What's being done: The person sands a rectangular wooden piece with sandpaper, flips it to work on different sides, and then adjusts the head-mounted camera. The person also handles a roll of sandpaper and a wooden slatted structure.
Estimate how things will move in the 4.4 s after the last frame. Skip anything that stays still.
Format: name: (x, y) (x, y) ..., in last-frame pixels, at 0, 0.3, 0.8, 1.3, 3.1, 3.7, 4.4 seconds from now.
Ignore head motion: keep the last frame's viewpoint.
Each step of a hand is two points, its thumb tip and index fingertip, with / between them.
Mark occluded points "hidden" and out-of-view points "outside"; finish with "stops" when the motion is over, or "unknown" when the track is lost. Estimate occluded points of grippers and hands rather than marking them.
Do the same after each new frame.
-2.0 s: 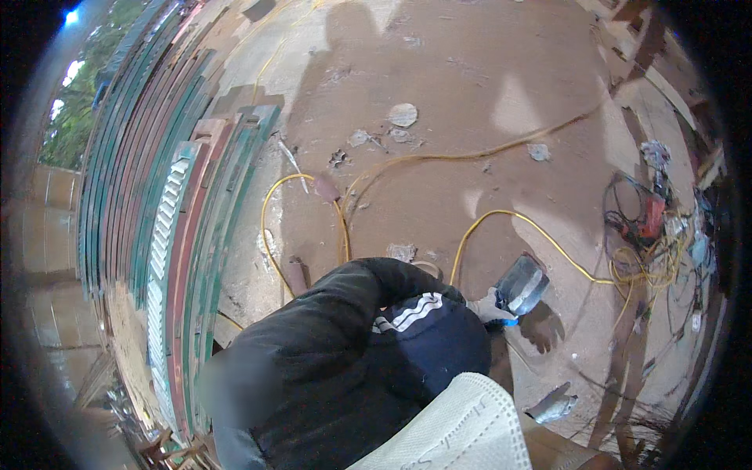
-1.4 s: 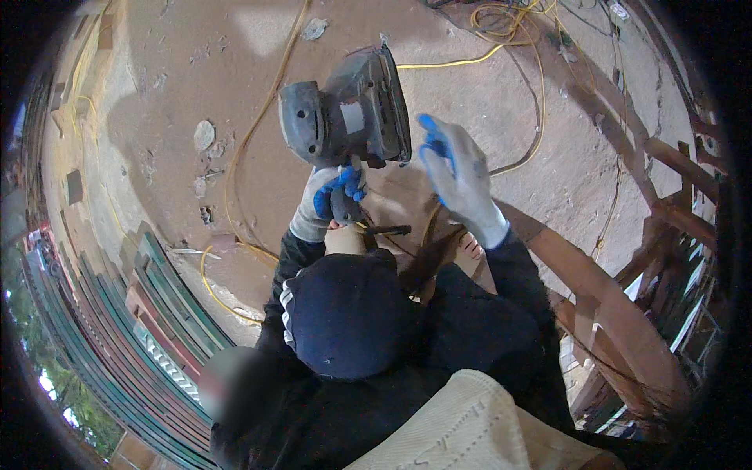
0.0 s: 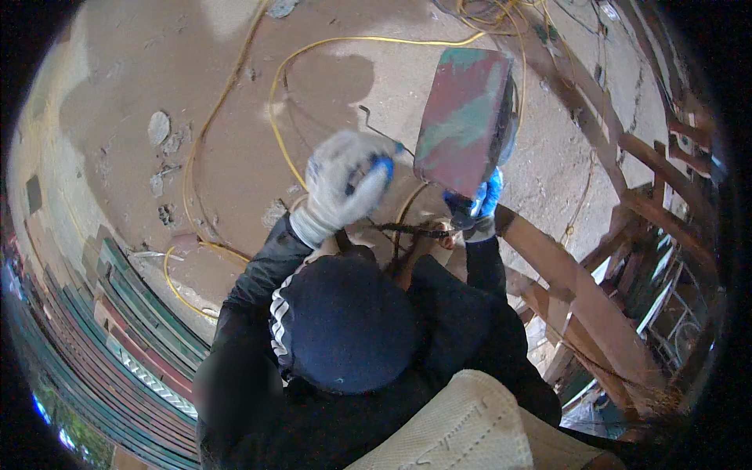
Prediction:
dark electric sander: (493, 133) (479, 117) (440, 106) (437, 112) hidden hidden hidden
worn sandpaper sheet with green stains: (461, 117) (438, 82) (424, 38) (420, 39) hidden hidden outside
left hand: (381, 171)/(388, 153) (420, 158)/(421, 122) (396, 132)/(388, 116) (362, 107)/(362, 113) unknown
right hand: (487, 167)/(479, 162) (475, 172)/(467, 168) (421, 172)/(426, 160) (419, 183)/(426, 168) unknown

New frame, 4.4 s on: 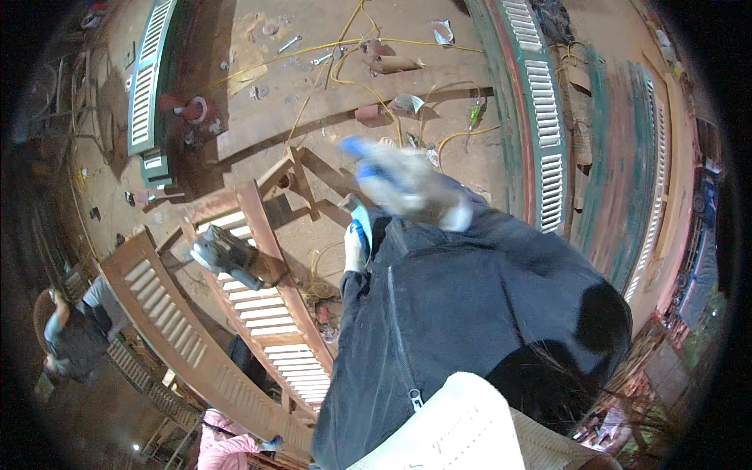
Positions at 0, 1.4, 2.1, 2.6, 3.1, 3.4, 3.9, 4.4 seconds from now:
worn sandpaper sheet with green stains: (362, 226) (333, 44) outside outside outside outside outside hidden
left hand: (349, 221)/(359, 222) (313, 47)/(308, 53) outside outside outside outside outside outside
right hand: (352, 189)/(339, 159) (422, 5)/(429, 2) (480, 28)/(476, 32) outside outside outside outside outside

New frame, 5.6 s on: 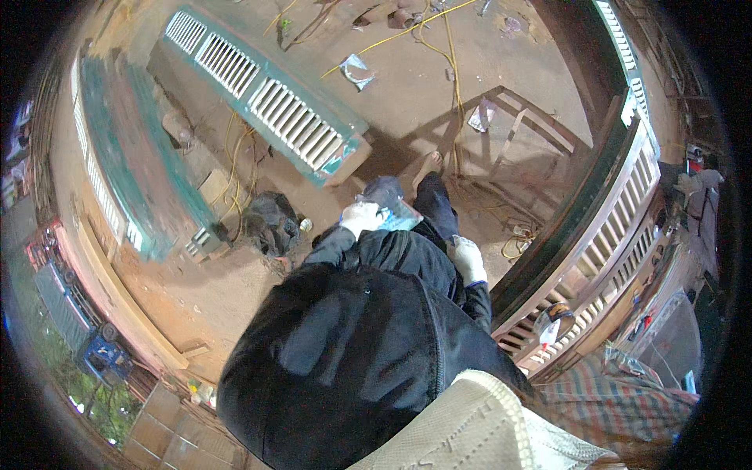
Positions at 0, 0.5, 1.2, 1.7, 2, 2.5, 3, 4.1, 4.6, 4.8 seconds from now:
worn sandpaper sheet with green stains: (399, 217) (429, 171) (382, 52) stops
curled strip of red sandpaper: (378, 14) (378, 14) (377, 17) (390, 34) (383, 35) (371, 30) (360, 29) (373, 20) stops
left hand: (382, 211)/(371, 211) (418, 158)/(411, 168) (367, 47)/(361, 43) (379, 28)/(374, 27) (363, 25)/(360, 24) (334, 20)/(329, 20) (323, 20)/(317, 20) (360, 21)/(352, 19) (360, 8)/(359, 7) (354, 14)/(349, 11)
right hand: (443, 243)/(447, 244) (474, 144)/(478, 148) (394, 21)/(395, 13) (408, 37)/(406, 33) (407, 39)/(397, 25) (411, 30)/(404, 28) (396, 32)/(392, 28) (396, 22)/(391, 17) (389, 5)/(385, 3) (386, 0)/outside

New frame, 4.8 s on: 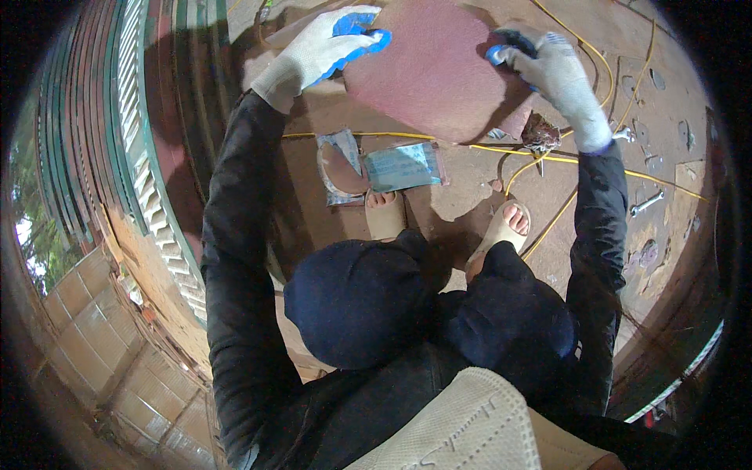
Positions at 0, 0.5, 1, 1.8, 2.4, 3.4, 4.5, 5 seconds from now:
worn sandpaper sheet with green stains: (403, 166) (403, 166) (403, 166) (463, 101) (483, 154) (460, 92) (474, 121) (463, 124)
curled strip of red sandpaper: (432, 68) (479, 73) (447, 71) (466, 54) (454, 93) (426, 52) (523, 60) (515, 63)
left hand: (381, 43)/(382, 23) (426, 64)/(434, 48) (378, 71)/(382, 58) (415, 115)/(418, 81) (421, 86)/(430, 75) (415, 64)/(427, 45) (486, 98)/(495, 88) (480, 102)/(475, 81)
right hand: (505, 55)/(514, 46) (535, 37)/(534, 23) (444, 177)/(426, 169) (527, 68)/(532, 62) (495, 97)/(486, 87) (454, 24)/(451, 23) (477, 78)/(469, 75) (456, 77)/(448, 74)

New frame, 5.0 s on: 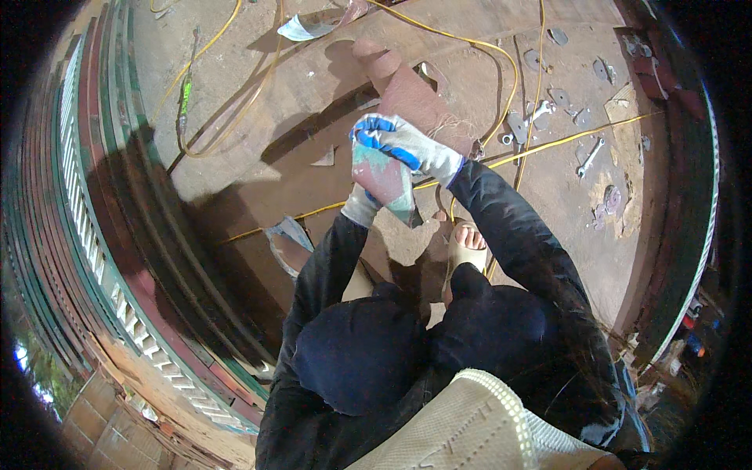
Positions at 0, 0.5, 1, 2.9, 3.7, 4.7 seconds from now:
worn sandpaper sheet with green stains: (384, 179) (377, 199) (473, 153) (537, 227) hidden (412, 208)
curled strip of red sandpaper: (411, 100) (413, 142) (371, 198) (451, 193) (439, 192) (465, 225)
left hand: (393, 149)/(382, 131) (391, 190)/(393, 174) (338, 198)/(348, 185) (374, 187)/(382, 173) (351, 179)/(340, 163) (354, 189)/(365, 182)
right hand: (361, 140)/(354, 139) (362, 149)/(345, 155) (465, 110)/(450, 112) (518, 176)/(519, 166) (479, 240)/(477, 233) (372, 179)/(352, 161)

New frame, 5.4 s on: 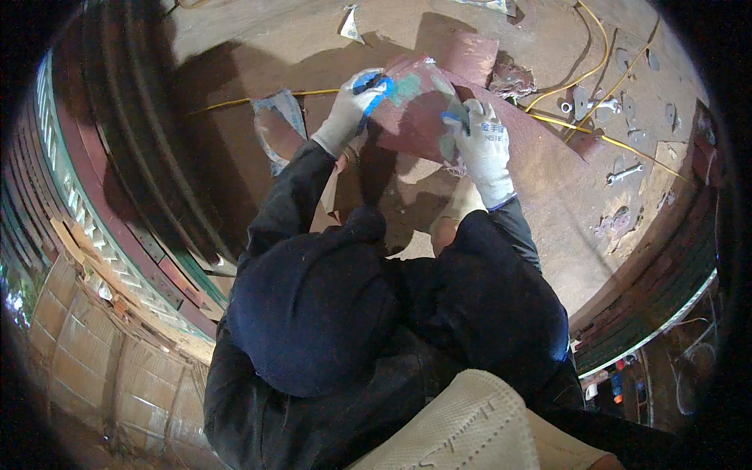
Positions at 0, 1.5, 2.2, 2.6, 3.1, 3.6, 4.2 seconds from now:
worn sandpaper sheet with green stains: (421, 103) (448, 92) (432, 86) (449, 95) (475, 103) (455, 123) (503, 123)
curled strip of red sandpaper: (523, 147) (488, 167) (467, 147) (477, 156) (487, 167) (458, 176) (548, 185)
left hand: (381, 87)/(381, 73) (401, 86)/(400, 57) (404, 88)/(393, 70) (415, 94)/(399, 74) (419, 111)/(429, 99) (426, 124)/(425, 132) (464, 140)/(462, 144)
right hand: (453, 116)/(468, 102) (479, 78)/(481, 64) (465, 86)/(475, 62) (435, 58)/(433, 40) (476, 54)/(467, 53) (448, 85)/(441, 74) (485, 176)/(481, 145)

